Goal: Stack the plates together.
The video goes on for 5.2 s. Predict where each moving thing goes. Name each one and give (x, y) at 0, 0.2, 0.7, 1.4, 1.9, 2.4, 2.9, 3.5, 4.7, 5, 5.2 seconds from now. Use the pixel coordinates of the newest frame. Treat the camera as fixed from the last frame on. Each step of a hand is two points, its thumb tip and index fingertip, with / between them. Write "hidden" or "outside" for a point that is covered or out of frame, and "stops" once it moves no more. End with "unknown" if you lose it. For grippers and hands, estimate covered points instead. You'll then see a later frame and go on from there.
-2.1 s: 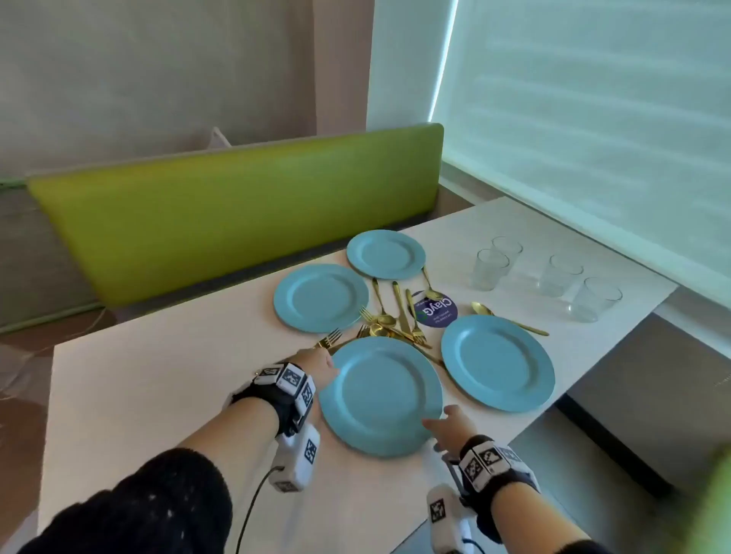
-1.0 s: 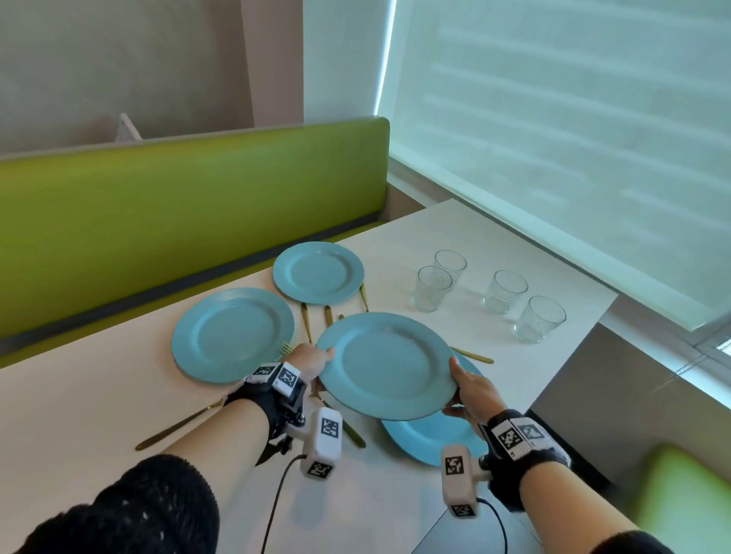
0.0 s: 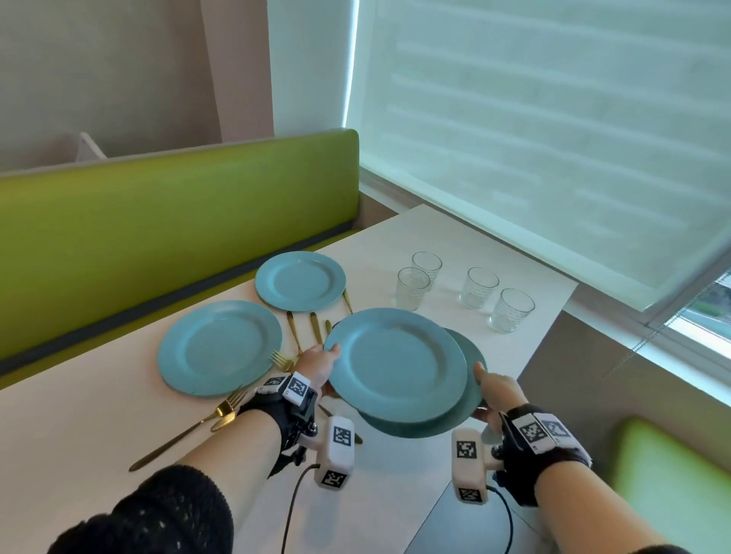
light blue plate: (396, 364) (389, 364) (346, 367) (299, 307) (283, 304) (256, 297) (244, 295) (235, 290) (257, 282) (266, 295) (253, 319)
light blue plate: (425, 391) (402, 376) (338, 376) hidden hidden hidden hidden hidden hidden hidden hidden
light blue plate: (219, 347) (219, 347) (219, 347) (219, 347) (207, 344) (181, 312) (230, 298) hidden hidden hidden hidden
light blue plate: (300, 281) (300, 281) (300, 281) (300, 281) (300, 281) (300, 281) (300, 281) (300, 281) (310, 260) (284, 292) hidden
left hand: (340, 345)/(344, 352) (330, 343)/(331, 349) (288, 353)/(285, 347) (177, 376)/(162, 388) (159, 350)/(165, 367) (122, 314)/(135, 323) (148, 309)/(162, 311) (163, 292)/(174, 301) (188, 280)/(196, 289) (192, 284)/(201, 297) (175, 310)/(177, 314)
right hand: (471, 364)/(464, 381) (464, 362)/(453, 377) (423, 352)/(406, 362) (348, 276)/(339, 296) (332, 273)/(323, 291) (310, 258)/(304, 273) (306, 259)/(301, 273) (328, 267)/(329, 278) (332, 262)/(325, 271) (326, 272)/(322, 285) (321, 296)/(317, 308)

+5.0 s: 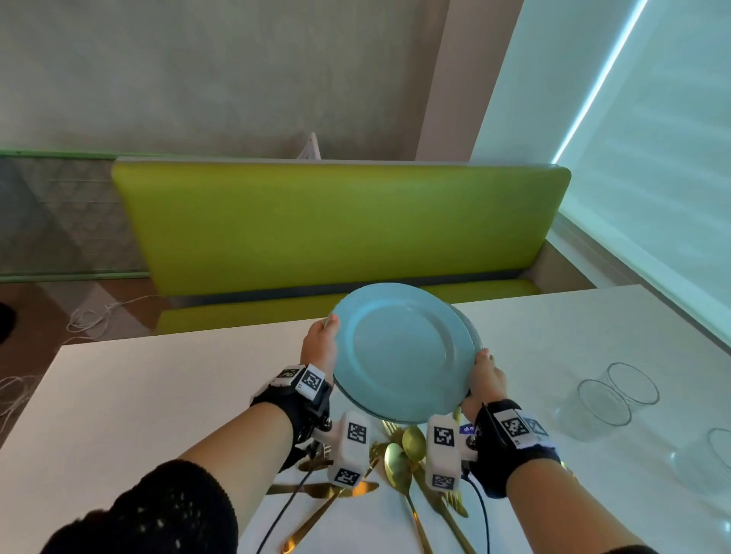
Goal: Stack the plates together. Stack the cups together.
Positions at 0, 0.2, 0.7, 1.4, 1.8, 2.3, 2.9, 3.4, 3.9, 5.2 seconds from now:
light blue plate: (402, 351) (384, 372) (282, 423) (166, 433) (151, 425) (138, 414) (137, 406) (136, 403) (135, 396) (135, 396)
left hand: (336, 313)/(340, 325) (312, 335)/(313, 336) (199, 389)/(201, 391) (75, 414)/(77, 421) (50, 411)/(60, 417) (38, 408)/(40, 413) (29, 407)/(33, 415) (34, 406)/(34, 416) (89, 377)/(75, 371) (489, 374)/(482, 363)
right hand: (481, 349)/(468, 358) (464, 380)/(453, 386) (346, 415)/(330, 429) (213, 401)/(207, 433) (190, 395)/(192, 422) (179, 384)/(183, 406) (178, 373)/(189, 397) (174, 372)/(180, 394) (233, 390)/(243, 407) (566, 417)/(611, 405)

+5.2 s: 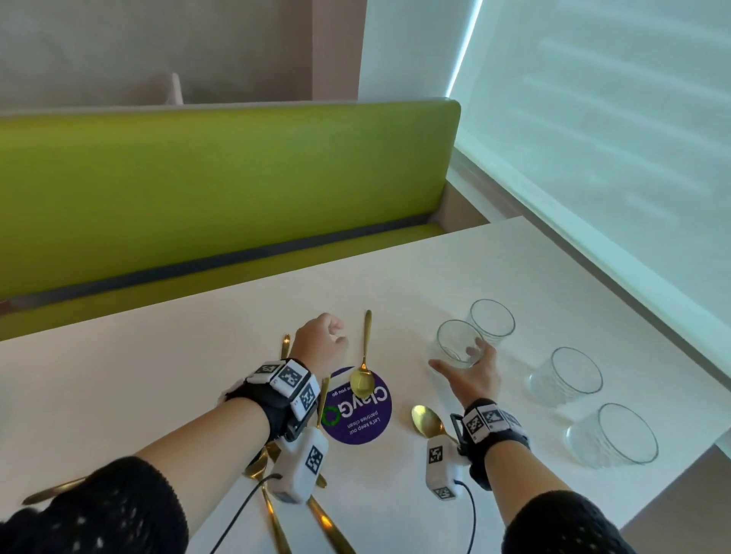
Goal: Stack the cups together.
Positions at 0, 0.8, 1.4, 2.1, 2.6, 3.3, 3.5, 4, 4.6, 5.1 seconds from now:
clear drinking glass: (458, 345) (412, 343) (356, 315) (302, 349) outside outside outside outside outside outside
clear drinking glass: (489, 323) (489, 323) (487, 325) (437, 331) (117, 540) outside outside outside stops
left hand: (343, 334)/(341, 323) (420, 377)/(393, 333) (373, 341)/(341, 313) (329, 373)/(297, 336) (47, 549)/(27, 480) outside outside outside outside (10, 444)/(13, 395)
right hand: (431, 361)/(475, 340) (422, 373)/(437, 337) (456, 338)/(501, 330) (413, 345)/(448, 331) outside/(178, 489) outside outside outside outside (218, 532)/(272, 464)

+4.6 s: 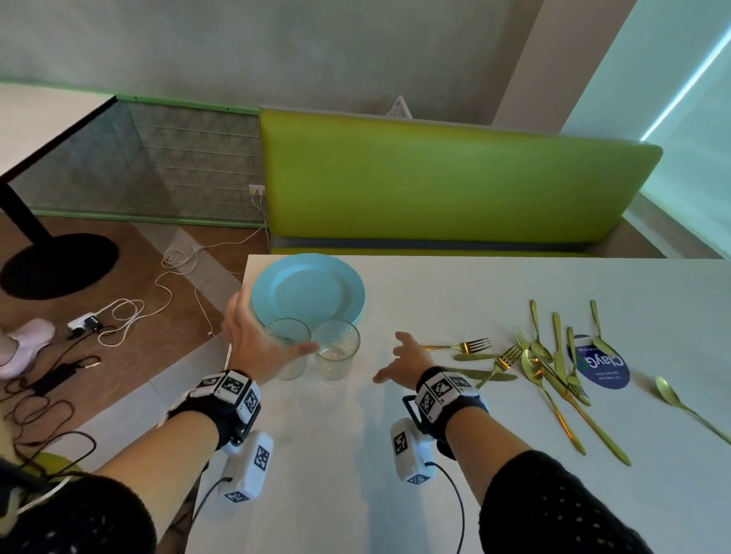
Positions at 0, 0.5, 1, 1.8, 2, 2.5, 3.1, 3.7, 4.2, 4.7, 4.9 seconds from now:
clear drinking glass: outside outside outside outside outside outside (684, 327) (665, 324) (526, 362) (353, 405) (315, 409)
clear drinking glass: outside outside outside outside outside outside outside outside (597, 393) (418, 410) (384, 413)
left hand: (325, 350)/(248, 286) (496, 293)/(486, 271) (667, 326)/(657, 314) outside/(722, 359) outside/(729, 374) outside (711, 355)/(689, 334) (708, 349)/(661, 322) (554, 400)/(522, 354) (375, 448)/(342, 393) (335, 449)/(303, 397)
right hand: (372, 378)/(398, 335) (566, 390)/(585, 367) outside outside outside outside outside outside (570, 407)/(602, 391) (396, 435)/(429, 403) (361, 441)/(395, 405)

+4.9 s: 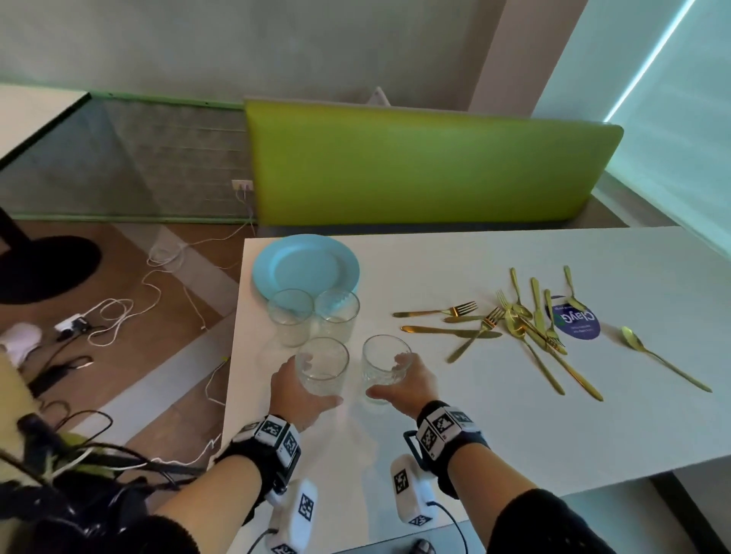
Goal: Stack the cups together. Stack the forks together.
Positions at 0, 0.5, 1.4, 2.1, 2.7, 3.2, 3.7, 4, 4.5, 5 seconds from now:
clear drinking glass: (322, 369) (297, 367) (294, 355) (288, 348) stops
clear drinking glass: (385, 367) (351, 364) (345, 351) (336, 347) (329, 344) stops
gold fork: (437, 311) (437, 311) (437, 311) (437, 311) (437, 311) (438, 299) (453, 293) (460, 300) (481, 309) (463, 303)
gold fork: (476, 334) (476, 334) (476, 334) (476, 334) (476, 334) (476, 334) (489, 337) (490, 338) (492, 305) (469, 301)
left hand: (343, 400)/(310, 360) (313, 401)/(283, 361) (313, 389)/(254, 344) (432, 300)/(408, 280) (431, 306)/(425, 303) (437, 293)/(433, 295) (458, 285)/(464, 291) (467, 294)/(472, 295) (487, 295)/(495, 305) (471, 294)/(475, 299)
right hand: (367, 391)/(395, 360) (336, 392)/(364, 356) (343, 381)/(363, 346) (466, 359)/(470, 346) (506, 340)/(518, 342) (470, 327)/(482, 351) (480, 335)/(490, 344) (485, 338)/(487, 348) (485, 304)/(490, 309) (552, 316)/(547, 321)

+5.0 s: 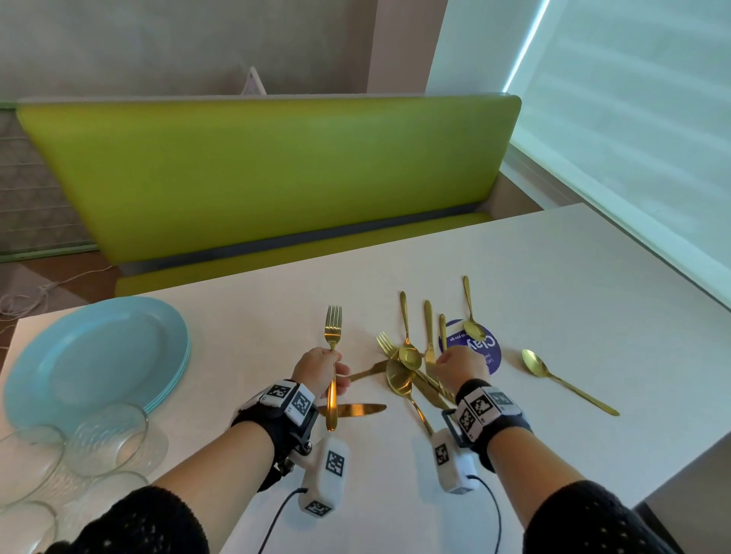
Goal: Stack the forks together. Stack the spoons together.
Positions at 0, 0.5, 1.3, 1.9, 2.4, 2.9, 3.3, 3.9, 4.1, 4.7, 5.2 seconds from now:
gold fork: (332, 363) (330, 361) (348, 365) (335, 356) (336, 351) (345, 349) (356, 385) (352, 359) (353, 366) (363, 364) (343, 373)
gold fork: (416, 370) (413, 371) (358, 364) (336, 358) hidden hidden hidden hidden hidden hidden hidden
gold fork: (443, 346) (443, 346) (443, 346) (447, 345) (450, 334) (372, 357) (364, 369) (354, 359) hidden hidden hidden
gold spoon: (416, 407) (416, 407) (416, 407) (416, 407) (416, 407) (416, 407) (416, 407) (413, 409) (412, 410) (382, 354) (349, 364)
left hand: (336, 354)/(343, 358) (331, 347)/(340, 354) (354, 350)/(359, 358) (340, 347)/(346, 352) (343, 338)/(347, 344) (354, 360)/(360, 347) (378, 378)/(381, 373) (361, 349)/(363, 355) (361, 357)/(365, 363) (371, 351)/(376, 356) (352, 351)/(358, 360)
right hand: (440, 361)/(437, 367) (423, 370)/(422, 373) (356, 368)/(362, 371) (447, 345)/(453, 351) (458, 340)/(457, 346) (373, 333)/(374, 335) (359, 344)/(369, 343) (408, 400)/(419, 390) (411, 405)/(419, 397) (375, 346)/(384, 358) (350, 360)/(355, 364)

